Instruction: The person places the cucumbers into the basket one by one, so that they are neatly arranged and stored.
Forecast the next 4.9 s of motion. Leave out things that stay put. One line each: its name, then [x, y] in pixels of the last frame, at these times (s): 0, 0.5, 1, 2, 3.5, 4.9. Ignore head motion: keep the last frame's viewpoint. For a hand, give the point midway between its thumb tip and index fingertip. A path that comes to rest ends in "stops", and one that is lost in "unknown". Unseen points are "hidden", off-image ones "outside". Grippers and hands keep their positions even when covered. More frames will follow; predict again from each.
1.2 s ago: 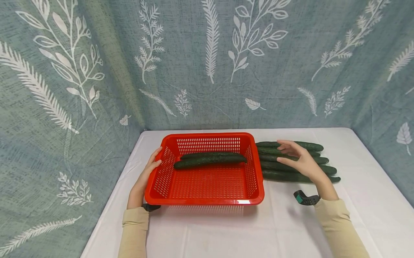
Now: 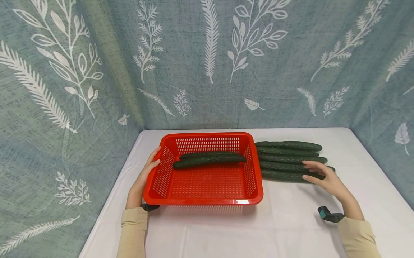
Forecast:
dark green cucumber with a tapered tip: [297, 177] [297, 177] [297, 177] [296, 178] [301, 179] [297, 161]
right hand: [292, 168] [293, 173] [292, 177] [290, 177] [300, 174] [305, 153]

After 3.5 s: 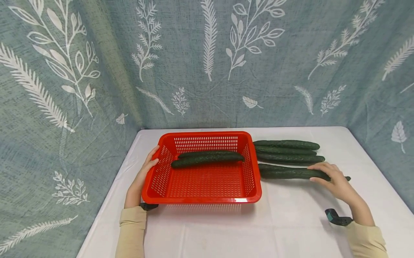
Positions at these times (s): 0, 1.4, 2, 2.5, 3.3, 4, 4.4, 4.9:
dark green cucumber with a tapered tip: [303, 173] [301, 150] [288, 148] [272, 148] [242, 148] [226, 148] [215, 149] [208, 151]
right hand: [298, 172] [303, 151] [284, 148] [269, 146] [239, 147] [223, 145] [211, 147] [203, 149]

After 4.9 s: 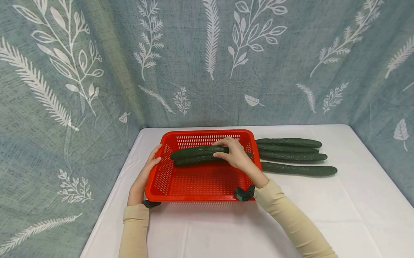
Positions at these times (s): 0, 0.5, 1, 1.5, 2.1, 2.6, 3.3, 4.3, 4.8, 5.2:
dark green cucumber with a tapered tip: [210, 150] [210, 152] [210, 154] [210, 158] [209, 177] stops
right hand: [205, 149] [204, 151] [204, 152] [204, 156] [206, 157] [207, 155] [211, 151] [241, 138] [254, 141] [262, 144]

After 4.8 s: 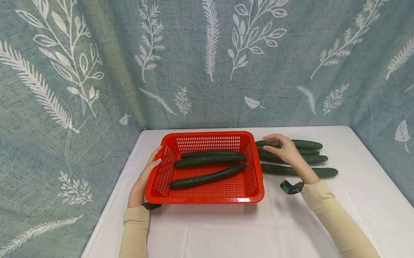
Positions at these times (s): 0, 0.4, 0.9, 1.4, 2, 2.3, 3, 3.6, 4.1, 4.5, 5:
long dark green cucumber with a stem: [293, 171] [293, 171] [293, 171] [293, 171] [293, 171] [293, 171] [296, 170] [297, 169] [302, 162] [306, 155] [310, 149]
right hand: [253, 143] [261, 146] [273, 149] [283, 156] [289, 164] [289, 167] [287, 170] [288, 170] [296, 163] [300, 155] [302, 149]

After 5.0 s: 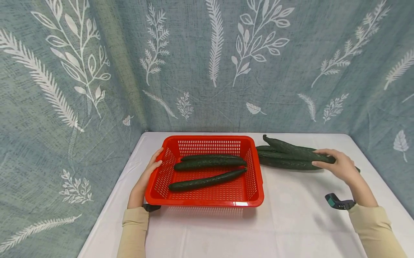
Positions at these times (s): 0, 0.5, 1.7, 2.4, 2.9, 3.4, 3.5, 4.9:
long dark green cucumber with a stem: [310, 155] [300, 150] [273, 150] [251, 150] [241, 151] [230, 153] [227, 153] [210, 161]
right hand: [301, 155] [294, 151] [270, 151] [251, 151] [241, 152] [230, 153] [227, 153] [206, 161]

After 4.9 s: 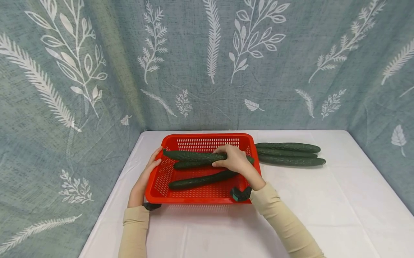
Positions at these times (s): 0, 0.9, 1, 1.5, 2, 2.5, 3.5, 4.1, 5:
long dark green cucumber with a stem: [208, 158] [209, 163] [209, 163] [209, 166] [209, 166] [210, 171] stops
right hand: [204, 158] [204, 163] [204, 163] [203, 165] [204, 166] [204, 168] [207, 162] [213, 154] [231, 147]

